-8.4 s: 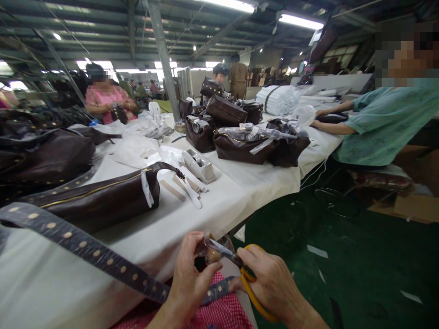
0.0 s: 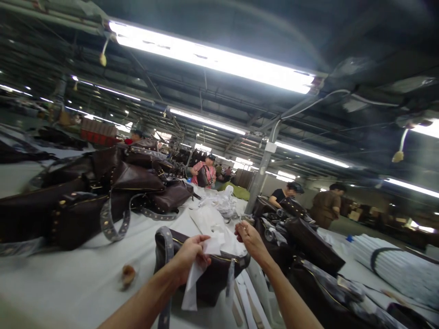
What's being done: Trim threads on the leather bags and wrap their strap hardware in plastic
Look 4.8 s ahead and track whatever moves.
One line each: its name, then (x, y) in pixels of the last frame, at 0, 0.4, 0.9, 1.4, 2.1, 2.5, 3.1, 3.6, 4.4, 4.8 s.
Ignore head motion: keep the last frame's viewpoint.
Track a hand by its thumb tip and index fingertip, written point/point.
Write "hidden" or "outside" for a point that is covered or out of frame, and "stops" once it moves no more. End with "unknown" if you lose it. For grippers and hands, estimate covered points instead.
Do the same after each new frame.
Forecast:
dark brown leather bag with studded strap: (200, 272) (200, 268) (203, 265) (206, 260) stops
translucent white plastic sheet: (197, 270) (202, 267) (215, 259) (216, 255) (226, 250) (219, 254) (210, 258) stops
left hand: (208, 255)/(210, 240) (222, 242)/(218, 242) (230, 244)/(221, 245) (232, 237)/(228, 246) (236, 232)/(237, 235) (235, 233)/(231, 237) (229, 235)/(225, 242) (229, 236)/(224, 243) (231, 241)/(223, 242) (232, 240)/(227, 244)
right hand: (236, 223)/(237, 233) (235, 226)/(238, 236) (235, 240)/(236, 236) (242, 235)/(242, 235) (238, 228)/(232, 238) (235, 236)/(228, 229) (237, 233)/(234, 237) stops

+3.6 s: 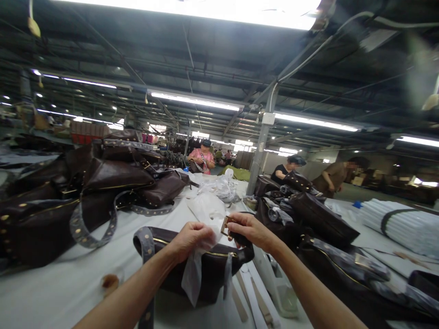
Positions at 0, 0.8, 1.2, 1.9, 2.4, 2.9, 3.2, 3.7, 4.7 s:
left hand: (217, 231)/(213, 239) (219, 237)/(211, 238) (221, 236)/(217, 241) (222, 239)/(216, 243) (223, 243)/(220, 246) (223, 235)/(219, 245) (221, 234)/(218, 243) (222, 236)/(220, 239) (221, 232)/(215, 240)
right hand: (225, 225)/(227, 230) (229, 226)/(229, 230) (229, 227)/(228, 232) (230, 228)/(231, 234) (229, 230)/(230, 236) (227, 234)/(222, 234) (228, 234)/(222, 234) (229, 238)/(224, 240) (226, 238)/(227, 243)

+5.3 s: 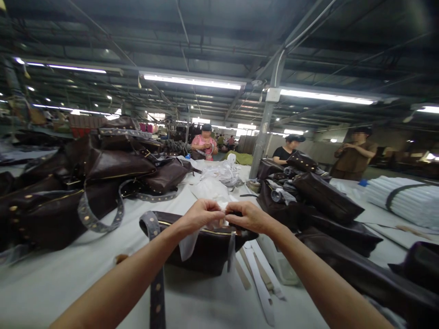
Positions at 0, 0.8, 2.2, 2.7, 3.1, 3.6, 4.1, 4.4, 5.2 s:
translucent white plastic sheet: (193, 238) (188, 243) (189, 237) (197, 228) (195, 241) (192, 245) (191, 247) (194, 247) (198, 243)
left hand: (230, 217)/(222, 219) (221, 228)/(215, 226) (225, 227)/(226, 214) (227, 218)/(220, 218) (221, 238)/(217, 235) (224, 235)/(223, 236) (219, 235)/(222, 241) (225, 228)/(224, 239) (233, 223)/(231, 231)
right hand: (225, 218)/(227, 223) (233, 226)/(230, 226) (230, 226)/(222, 214) (230, 224)/(223, 217) (229, 225)/(223, 218) (229, 226)/(221, 220) (233, 238)/(226, 222) (233, 239)/(226, 222) (232, 234)/(224, 222)

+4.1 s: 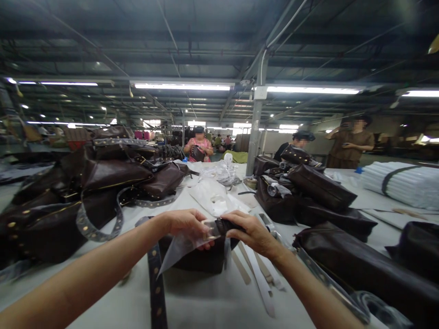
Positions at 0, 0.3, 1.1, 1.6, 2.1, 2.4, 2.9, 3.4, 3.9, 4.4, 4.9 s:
translucent white plastic sheet: (185, 246) (188, 245) (192, 242) (193, 235) (199, 239) (203, 242) (207, 243) (203, 245) (193, 243) stops
left hand: (210, 232)/(215, 238) (216, 225)/(217, 235) (225, 220)/(225, 228) (216, 227)/(216, 213) (217, 215)/(221, 212) (217, 216)/(214, 215) (219, 211)/(215, 213) (214, 216)/(214, 219) (214, 215)/(214, 213) (219, 210)/(218, 213) (214, 215)/(220, 216)
right hand: (226, 234)/(219, 220) (225, 235)/(219, 220) (225, 230)/(217, 220) (224, 213)/(219, 212) (223, 210)/(216, 210) (221, 212)/(215, 209) (223, 213)/(217, 210) (222, 216)/(215, 212) (223, 213)/(217, 209) (223, 212)/(218, 207) (224, 217)/(217, 213)

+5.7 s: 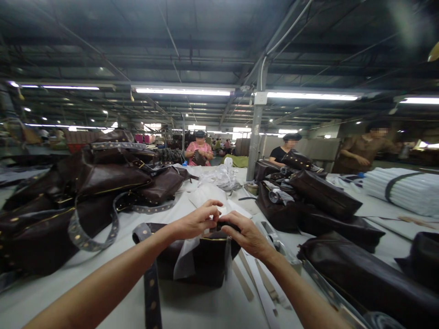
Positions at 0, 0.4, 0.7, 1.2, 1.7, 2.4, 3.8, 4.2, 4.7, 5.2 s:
dark brown leather bag with studded strap: (189, 256) (188, 256) (188, 256) (190, 257) (189, 257) (191, 258) (180, 269) (175, 270) stops
translucent white plastic sheet: (188, 254) (191, 249) (185, 251) (186, 252) (191, 253) (179, 252) (190, 322) outside outside outside
left hand: (219, 226)/(216, 228) (215, 222)/(213, 229) (214, 235)/(211, 236) (221, 236)/(220, 225) (213, 230)/(208, 237) (223, 239)/(225, 240) (219, 292)/(216, 279) (218, 297)/(216, 289) (216, 296)/(220, 296) (219, 293)/(225, 293)
right hand: (222, 228)/(216, 223) (224, 233)/(220, 227) (222, 239)/(218, 223) (224, 232)/(220, 220) (222, 222)/(223, 233) (219, 225)/(222, 237) (246, 287)/(237, 281) (227, 289)/(225, 286) (224, 295)/(223, 293) (227, 293)/(231, 288)

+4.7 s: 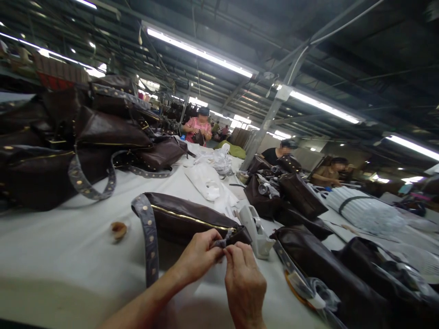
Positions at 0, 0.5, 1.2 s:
right hand: (230, 251)/(226, 250) (234, 250)/(235, 248) (235, 252)/(229, 252)

